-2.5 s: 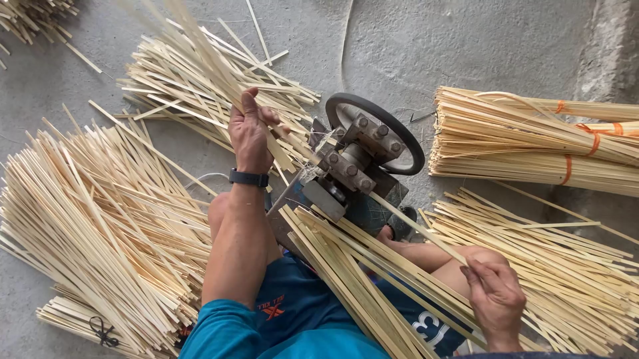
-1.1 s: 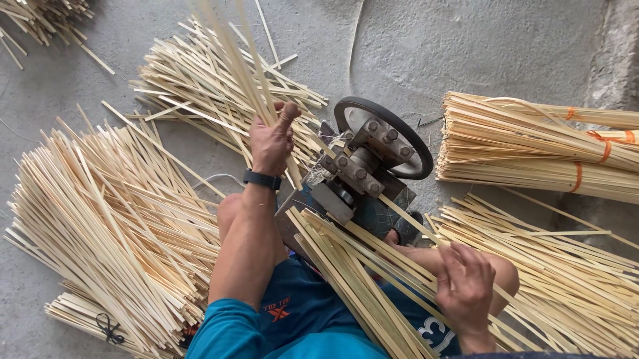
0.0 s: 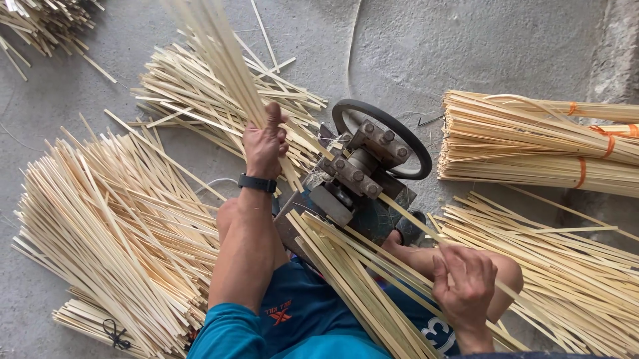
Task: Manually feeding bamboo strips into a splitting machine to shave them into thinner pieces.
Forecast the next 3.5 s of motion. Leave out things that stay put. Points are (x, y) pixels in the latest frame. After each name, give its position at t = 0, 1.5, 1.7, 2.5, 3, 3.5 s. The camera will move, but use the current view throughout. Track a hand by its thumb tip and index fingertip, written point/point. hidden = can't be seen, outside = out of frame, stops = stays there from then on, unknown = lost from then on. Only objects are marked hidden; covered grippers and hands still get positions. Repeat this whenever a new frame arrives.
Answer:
bunch of shaved bamboo strips: (238, 80) (263, 90) (262, 90) (248, 85) (267, 83) (247, 81)
bamboo strip: hidden hidden (395, 264) (436, 242) (404, 210) hidden
left hand: (270, 107)/(273, 116) (288, 116)/(296, 125) (282, 114)/(294, 119) (281, 108)/(287, 112) (294, 113)/(299, 119) (274, 104)/(284, 110)
right hand: (433, 259)/(442, 245) (431, 292)/(433, 289) (434, 299)/(436, 295) (478, 281)/(484, 270) (417, 281)/(420, 270) (478, 285)/(480, 277)

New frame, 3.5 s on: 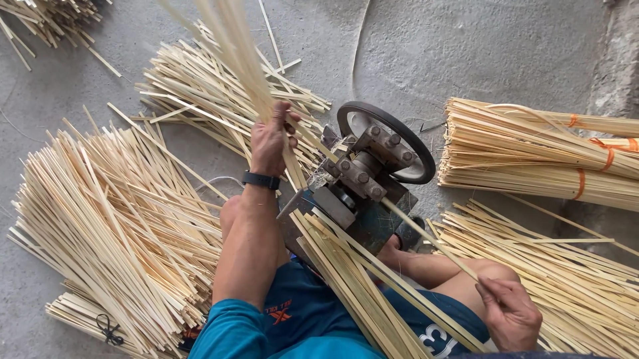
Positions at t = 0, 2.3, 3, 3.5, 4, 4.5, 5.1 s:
bunch of shaved bamboo strips: (254, 80) (235, 63) (256, 78) (251, 76) (244, 82) (237, 85) (228, 86)
bamboo strip: hidden hidden hidden (411, 266) (452, 269) (306, 145) hidden
bamboo strip: hidden hidden hidden hidden hidden (382, 288) (448, 263)
left hand: (280, 103)/(289, 110) (272, 107)/(288, 104) (292, 120)/(296, 125) (277, 113)/(291, 121) (281, 119)/(286, 119) (282, 117)/(288, 117) (270, 119)/(273, 119)

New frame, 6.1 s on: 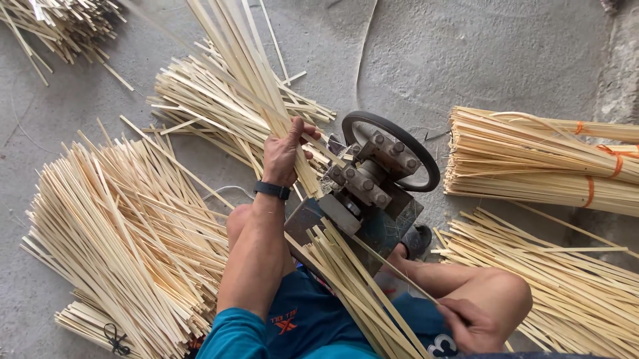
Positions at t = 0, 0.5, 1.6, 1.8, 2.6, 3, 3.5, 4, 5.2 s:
bunch of shaved bamboo strips: (262, 88) (259, 88) (229, 82) (254, 85) (273, 92) (238, 84) (267, 90) (233, 84) (258, 94)
bamboo strip: (404, 277) (447, 257) hidden hidden hidden hidden hidden hidden hidden
bamboo strip: hidden hidden (445, 263) (437, 251) hidden hidden hidden hidden hidden
bamboo strip: hidden hidden hidden hidden (449, 264) (445, 259) (325, 153) hidden hidden
bamboo strip: hidden hidden hidden hidden hidden hidden (396, 284) (450, 265) hidden
left hand: (298, 120)/(302, 123) (301, 121)/(299, 121) (273, 110)/(281, 124) (289, 115)/(291, 124) (300, 120)/(307, 129) (281, 112)/(287, 122) (298, 119)/(305, 125) (274, 113)/(280, 123) (289, 117)/(295, 127)
right hand: (442, 308)/(441, 300) (438, 282)/(442, 266) (485, 301)/(487, 297) (471, 283)/(473, 279) (489, 302)/(491, 298) (453, 279)/(457, 267) (439, 315)/(440, 315) (499, 307)/(502, 304) (477, 316)/(478, 310)

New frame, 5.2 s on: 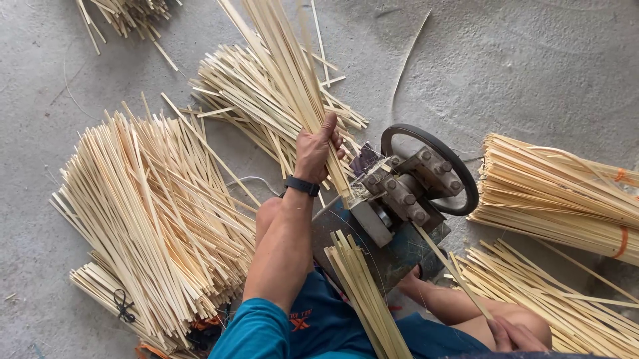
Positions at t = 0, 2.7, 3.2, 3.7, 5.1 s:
bunch of shaved bamboo strips: (302, 90) (245, 91) hidden hidden hidden
single pale bamboo strip: hidden hidden (232, 94) (342, 200) (459, 274)
left hand: (331, 115)/(334, 127) (281, 134)/(284, 139) (268, 129)/(265, 135) (303, 186)/(305, 181) (317, 169)/(314, 164)

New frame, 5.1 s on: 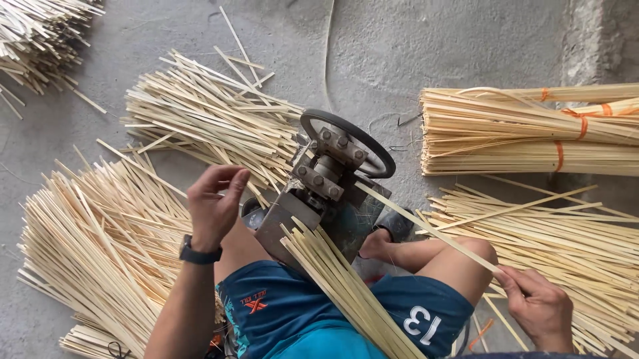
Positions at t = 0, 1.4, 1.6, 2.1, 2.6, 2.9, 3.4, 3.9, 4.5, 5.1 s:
bundle of greenish bamboo strips: (349, 297) (349, 297) (349, 297) (349, 297) (349, 297) (349, 297) (349, 297) (349, 297) (349, 297) (346, 280)
single pale bamboo strip: (429, 229) (58, 74) (62, 58) (261, 31) (311, 48) stops
small bunch of shaved bamboo strips: hidden hidden hidden hidden hidden hidden hidden (294, 156) (195, 88) (229, 86)
bamboo strip: hidden hidden hidden hidden (378, 246) (407, 247) (410, 226) (381, 208) hidden hidden
bamboo strip: hidden hidden hidden hidden hidden hidden hidden hidden (417, 230) (319, 166)
left hand: (243, 170)/(241, 166) (168, 101)/(171, 101) (160, 110)/(164, 110) (253, 35)/(217, 35) (252, 127)/(223, 97) (265, 151)/(249, 134) (227, 178)/(221, 171) (276, 131)/(284, 132) (230, 119)/(239, 116) (259, 119)/(271, 121)
right hand: (497, 271)/(502, 264) (403, 284)/(405, 274) (401, 279)/(407, 274) (385, 301)/(386, 289) (404, 282)/(404, 272) (434, 286)/(429, 275) (449, 259)/(445, 247) (416, 258)/(422, 249) (458, 261)/(462, 252) (350, 325)/(368, 266)

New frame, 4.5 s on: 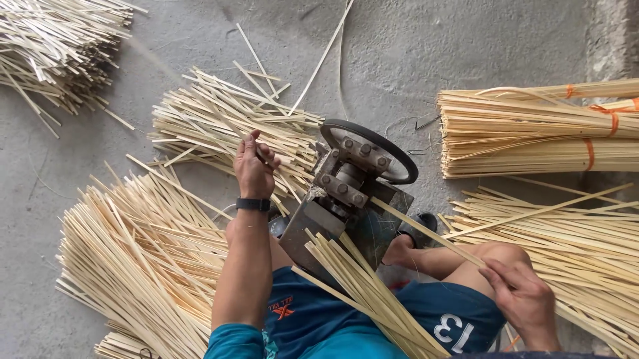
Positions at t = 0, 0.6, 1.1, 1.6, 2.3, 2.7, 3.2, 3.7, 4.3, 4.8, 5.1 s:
bundle of greenish bamboo strips: (374, 299) (364, 291) (390, 293) stops
small bunch of shaved bamboo strips: (215, 110) (247, 106) (253, 107) (226, 115) (247, 105) (244, 101) (245, 105) (248, 103) (223, 99) (239, 97) (240, 94)
bamboo strip: (439, 239) (337, 178) hidden hidden hidden hidden hidden hidden hidden hidden hidden
bamboo strip: hidden hidden hidden (436, 241) (381, 199) (290, 142) hidden hidden hidden hidden hidden
bamboo strip: hidden hidden hidden hidden hidden hidden (429, 222) (397, 203) hidden hidden hidden
bamboo strip: hidden hidden hidden hidden hidden hidden hidden hidden (428, 226) (320, 160) (219, 95)
left hand: (248, 138)/(257, 133) (277, 136)/(288, 136) (279, 136)/(290, 137) (239, 134)/(257, 126) (269, 129)/(284, 129) (264, 126)/(278, 126) (261, 126)/(276, 128) (273, 126)/(283, 130) (253, 125)/(270, 128) (272, 122)/(282, 129) (269, 123)/(282, 129)
right hand: (484, 271)/(488, 261) (376, 339)/(391, 278) (402, 288)/(391, 259) (470, 269)/(469, 258) (422, 281)/(424, 276) (433, 283)/(431, 274) (470, 252)/(471, 241) (419, 276)/(423, 261) (463, 244)/(462, 240) (421, 284)/(423, 279) (456, 279)/(455, 275)

